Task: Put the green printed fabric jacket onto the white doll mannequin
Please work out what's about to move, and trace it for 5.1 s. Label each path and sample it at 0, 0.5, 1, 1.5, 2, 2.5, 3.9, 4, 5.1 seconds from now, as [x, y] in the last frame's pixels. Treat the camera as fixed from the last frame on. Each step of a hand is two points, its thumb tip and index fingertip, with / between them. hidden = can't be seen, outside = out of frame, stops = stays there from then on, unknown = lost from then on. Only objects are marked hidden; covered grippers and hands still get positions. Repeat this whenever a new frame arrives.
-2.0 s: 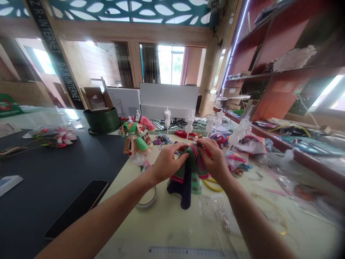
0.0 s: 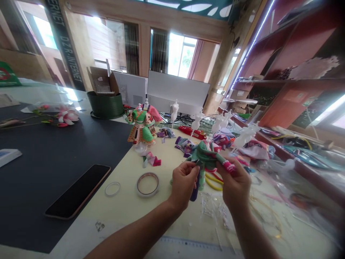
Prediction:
green printed doll jacket with pink trim: [205, 159] [202, 158] [198, 159] [195, 159] [194, 157] [195, 157] stops
white doll mannequin in navy trousers: [197, 177] [197, 177] [196, 177] [195, 175] [194, 170] [194, 172] [197, 173] stops
left hand: [200, 165]/[198, 169] [199, 167]/[198, 170] [197, 167]/[197, 171] [196, 168]/[197, 171] [195, 169]/[197, 172] [191, 165]/[192, 168] [198, 165]/[196, 172] [200, 168]/[197, 175] [198, 164]/[198, 167]
right hand: [217, 163]/[217, 159] [215, 165]/[205, 163] [206, 162]/[199, 162] [200, 161]/[193, 160] [197, 161]/[196, 163] [197, 161]/[199, 164] [202, 160]/[199, 163] stops

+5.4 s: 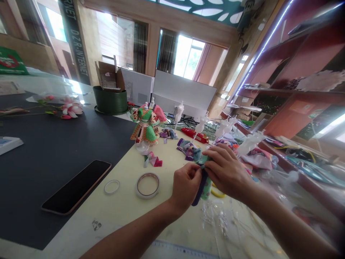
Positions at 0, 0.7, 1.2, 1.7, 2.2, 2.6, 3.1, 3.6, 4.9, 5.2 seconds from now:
left hand: [201, 169]/[202, 171] [200, 169]/[201, 171] [199, 171]/[201, 171] [199, 171]/[202, 173] [199, 172]/[202, 173] [197, 159]/[196, 167] [204, 159]/[196, 163] [205, 165]/[200, 168] [206, 163]/[203, 167] [206, 164]/[204, 166]

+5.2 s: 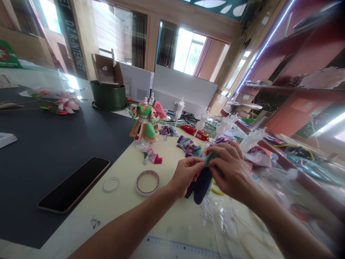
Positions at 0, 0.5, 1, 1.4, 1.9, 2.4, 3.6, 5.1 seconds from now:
green printed doll jacket with pink trim: [209, 158] [209, 159] [209, 159] [210, 158] [210, 159] [211, 160] [216, 168] [213, 166]
white doll mannequin in navy trousers: [203, 177] [204, 177] [204, 177] [205, 177] [205, 177] [205, 178] [203, 178] [199, 171]
left hand: [209, 162]/[206, 164] [209, 162]/[207, 165] [209, 163]/[208, 167] [211, 165]/[208, 166] [210, 162]/[206, 165] [211, 164]/[207, 166] [204, 160]/[204, 167] [215, 148]/[217, 140]
right hand: [212, 165]/[211, 169] [212, 164]/[211, 168] [212, 165]/[211, 168] [213, 164]/[212, 168] [214, 165]/[211, 165] [214, 165]/[212, 167] [227, 156]/[227, 143] [222, 152]/[220, 143]

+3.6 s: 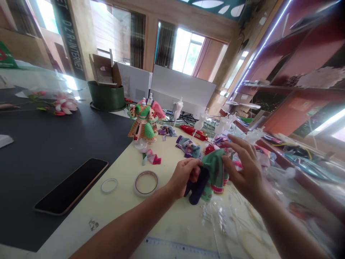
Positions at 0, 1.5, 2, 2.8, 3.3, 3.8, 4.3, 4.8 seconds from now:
green printed doll jacket with pink trim: [213, 168] [211, 166] [209, 168] [210, 169] [209, 167] stops
white doll mannequin in navy trousers: [201, 178] [202, 172] [200, 172] [201, 175] [206, 170] stops
left hand: [202, 160]/[202, 167] [213, 148]/[214, 140] [209, 148]/[213, 141] [205, 151]/[210, 143] [197, 169]/[202, 164] [208, 174]/[205, 167] [210, 171]/[206, 167] [212, 168]/[208, 171]
right hand: [224, 156]/[224, 143] [220, 152]/[218, 143] [221, 156]/[218, 146] [222, 158]/[222, 152] [224, 174]/[228, 167] [221, 175]/[220, 167] [221, 178]/[220, 171] [226, 177]/[226, 171]

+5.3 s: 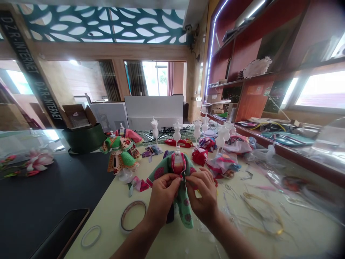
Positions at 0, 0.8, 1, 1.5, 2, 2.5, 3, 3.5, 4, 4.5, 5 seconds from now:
left hand: [183, 176]/[182, 180] [185, 181]/[182, 184] [186, 182]/[183, 184] [185, 183]/[185, 187] [185, 181]/[184, 185] [186, 182]/[184, 186] [183, 180]/[181, 184] [185, 182]/[182, 186] stops
right hand: [189, 181]/[186, 180] [189, 184]/[185, 185] [189, 184]/[186, 185] [189, 182]/[186, 187] [189, 181]/[188, 187] [188, 181]/[188, 187] [191, 181]/[189, 191] [187, 181]/[188, 188] stops

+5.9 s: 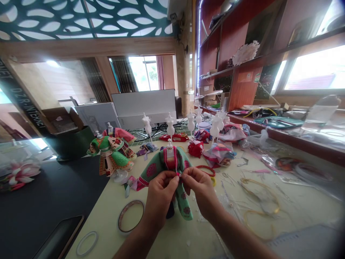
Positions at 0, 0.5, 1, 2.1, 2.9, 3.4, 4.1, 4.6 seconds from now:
left hand: [181, 176]/[179, 178] [181, 176]/[179, 178] [181, 178]/[181, 180] [182, 177]/[181, 180] [175, 175]/[175, 180] [176, 177]/[175, 180] [169, 180]/[167, 188] [169, 172]/[161, 185]
right hand: [181, 174]/[184, 180] [187, 176]/[186, 177] [185, 178]/[182, 181] [186, 177]/[185, 181] [183, 213]/[180, 220] [178, 177]/[181, 187] [176, 175]/[179, 180] [176, 175]/[179, 179]

